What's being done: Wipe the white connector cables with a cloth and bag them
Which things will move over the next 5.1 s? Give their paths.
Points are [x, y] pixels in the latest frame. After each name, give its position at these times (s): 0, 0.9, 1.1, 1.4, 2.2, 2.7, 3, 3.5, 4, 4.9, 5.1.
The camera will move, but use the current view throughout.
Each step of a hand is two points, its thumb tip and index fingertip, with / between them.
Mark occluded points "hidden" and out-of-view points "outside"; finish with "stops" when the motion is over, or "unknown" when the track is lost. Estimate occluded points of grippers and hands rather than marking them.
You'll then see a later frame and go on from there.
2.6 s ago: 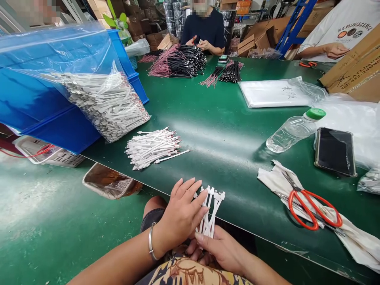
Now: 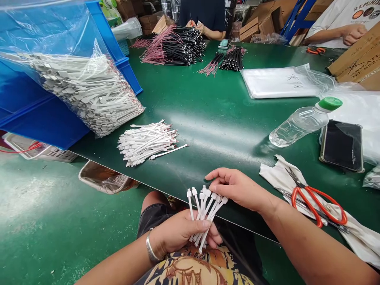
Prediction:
left hand: [210, 223]/[217, 236] [213, 223]/[217, 233] [212, 222]/[217, 232] [212, 222]/[217, 232] [212, 222]/[216, 230] [213, 223]/[217, 232] [213, 222]/[217, 231] [213, 225]/[219, 233] [203, 211]/[215, 229] [210, 217]/[214, 228] [210, 217]/[214, 228]
right hand: [210, 188]/[206, 181] [211, 193]/[206, 194] [212, 193]/[206, 194] [212, 195]/[207, 194] [215, 194]/[206, 195] [209, 193]/[206, 197] [213, 185]/[209, 191] [213, 188]/[207, 182] [214, 194]/[210, 191] stops

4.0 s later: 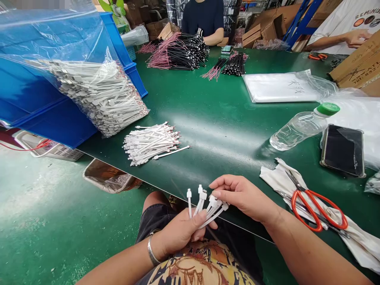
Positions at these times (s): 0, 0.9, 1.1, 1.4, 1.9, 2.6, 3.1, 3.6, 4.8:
small bunch of white connector cables: [205, 209] [206, 210] [206, 210] [206, 209] [200, 206] [188, 198] [162, 164] [162, 164] hidden
left hand: [204, 210]/[215, 228] [210, 216]/[214, 228] [210, 216]/[214, 227] [210, 218]/[214, 229] [205, 215]/[211, 224] [191, 207]/[191, 218] [169, 169]/[177, 169] [149, 146]/[144, 124] outside
right hand: [214, 193]/[211, 190] [215, 193]/[212, 191] [215, 193]/[212, 191] [215, 188]/[211, 190] [218, 179]/[209, 189] [218, 177]/[210, 187] [186, 183]/[187, 169] [166, 177]/[167, 180] [156, 163]/[154, 163]

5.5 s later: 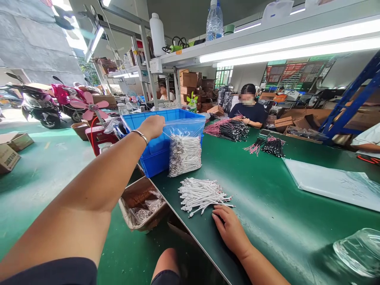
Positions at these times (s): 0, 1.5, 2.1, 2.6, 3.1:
clear zip bag full of white cables: [185, 149] [190, 151] [193, 155] [168, 145] outside
left hand: [165, 126]/[163, 127] [165, 132]/[163, 135] [186, 133]/[183, 137] [153, 117]/[145, 118] [69, 246]/[55, 261]
right hand: [216, 216]/[212, 214] [208, 129]/[211, 129] [210, 132]/[217, 130] unknown

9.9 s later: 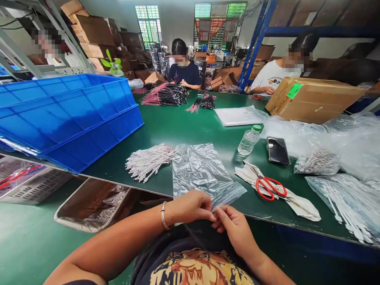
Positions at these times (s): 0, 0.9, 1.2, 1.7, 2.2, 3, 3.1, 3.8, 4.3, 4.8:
large bundle of white connector cables: [149, 161] [149, 161] [149, 161] [149, 161] [149, 161] [149, 161] [149, 161] [151, 161] [153, 154] [148, 150]
empty clear zip bag: [202, 174] [211, 177] [204, 171] [210, 161] [211, 165] [212, 168] [213, 170] [211, 170] [199, 173] [199, 173]
left hand: [216, 221]/[207, 216] [219, 213]/[211, 217] [218, 209]/[211, 214] [207, 159]/[202, 168] [221, 168]/[217, 167] [155, 155]/[156, 154] [154, 152]/[156, 152] [160, 172]/[154, 146] [155, 162]/[152, 158] [153, 155]/[154, 151]
right hand: [218, 209]/[213, 217] [222, 215]/[217, 214] [222, 204]/[219, 216] [223, 200]/[228, 215] [225, 200]/[235, 213] [231, 197]/[238, 211] [231, 197]/[237, 211] [231, 195]/[236, 210] [234, 193]/[246, 201] [172, 156]/[176, 159]

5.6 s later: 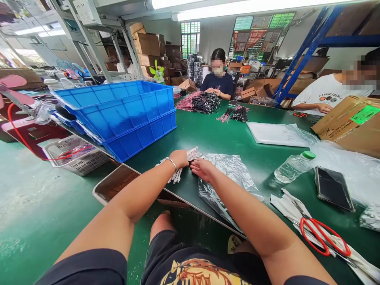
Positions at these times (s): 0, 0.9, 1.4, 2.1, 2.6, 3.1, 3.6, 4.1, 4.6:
large bundle of white connector cables: [180, 164] [244, 156] [248, 160] [252, 162] [255, 161] [243, 159] [238, 158] [234, 153] [249, 155]
left hand: [188, 160]/[186, 158] [245, 163]/[245, 149] [251, 175]/[235, 147] [256, 176]/[243, 150] [257, 178]/[243, 149] [244, 163]/[241, 157] [239, 163]/[237, 152] [238, 156]/[233, 147] [251, 176]/[238, 145]
right hand: [193, 158]/[191, 159] [231, 170]/[234, 151] [233, 169]/[241, 148] [237, 171]/[248, 151] [239, 169]/[248, 151] [235, 175]/[242, 153] [239, 173]/[236, 160] [226, 177]/[236, 158] unknown

